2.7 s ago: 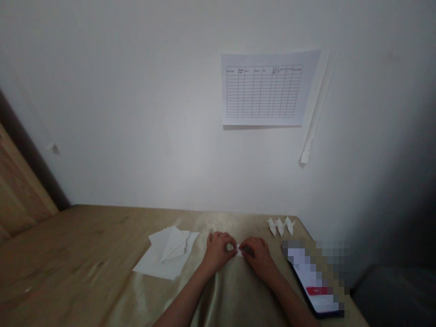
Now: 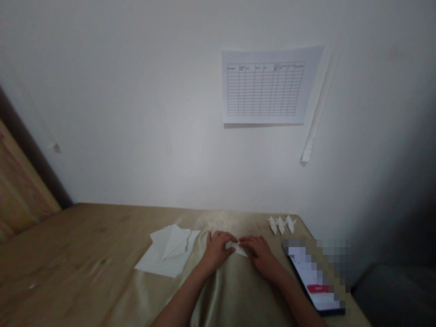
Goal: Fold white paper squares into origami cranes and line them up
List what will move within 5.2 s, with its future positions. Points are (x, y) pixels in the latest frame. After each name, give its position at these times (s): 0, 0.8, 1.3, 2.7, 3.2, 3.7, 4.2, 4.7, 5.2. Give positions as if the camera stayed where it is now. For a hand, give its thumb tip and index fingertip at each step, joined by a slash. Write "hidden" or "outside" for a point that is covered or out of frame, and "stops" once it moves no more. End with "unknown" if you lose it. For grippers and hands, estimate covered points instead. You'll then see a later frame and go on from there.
left hand: (233, 249)/(237, 244) (234, 249)/(236, 247) (243, 261)/(236, 248) (240, 253)/(242, 244) (240, 254)/(241, 243) (239, 254)/(240, 250) (240, 255)/(241, 249) (240, 256)/(241, 253) (240, 256)/(238, 254)
right hand: (255, 258)/(239, 247) (247, 253)/(242, 246) stops

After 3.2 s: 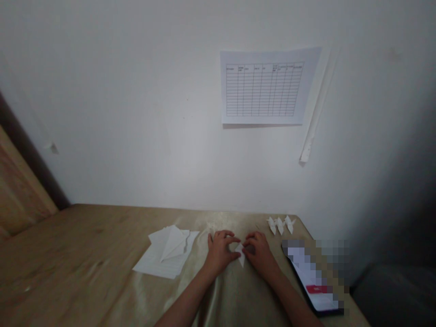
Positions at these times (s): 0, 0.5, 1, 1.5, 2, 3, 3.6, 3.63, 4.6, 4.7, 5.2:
left hand: (239, 255)/(240, 243) (238, 255)/(239, 251) (239, 255)/(240, 250) (239, 257)/(240, 254) (239, 256)/(237, 255) (238, 256)/(239, 252) (239, 256)/(240, 255) (239, 256)/(240, 255) (238, 257)/(236, 254) (238, 257)/(237, 254) (239, 257)/(241, 252)

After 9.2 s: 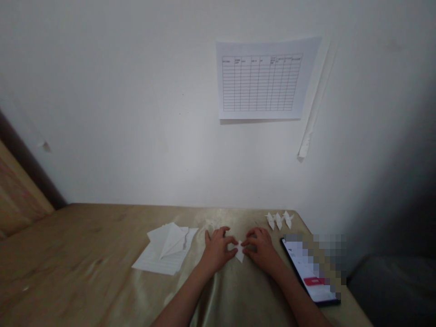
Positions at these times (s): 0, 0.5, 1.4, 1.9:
left hand: (236, 252)/(237, 245) (236, 252)/(237, 245) (240, 261)/(240, 257) (241, 262)/(240, 259)
right hand: (245, 251)/(242, 247) (245, 245)/(244, 246) (248, 255)/(244, 255) (246, 257)/(245, 257)

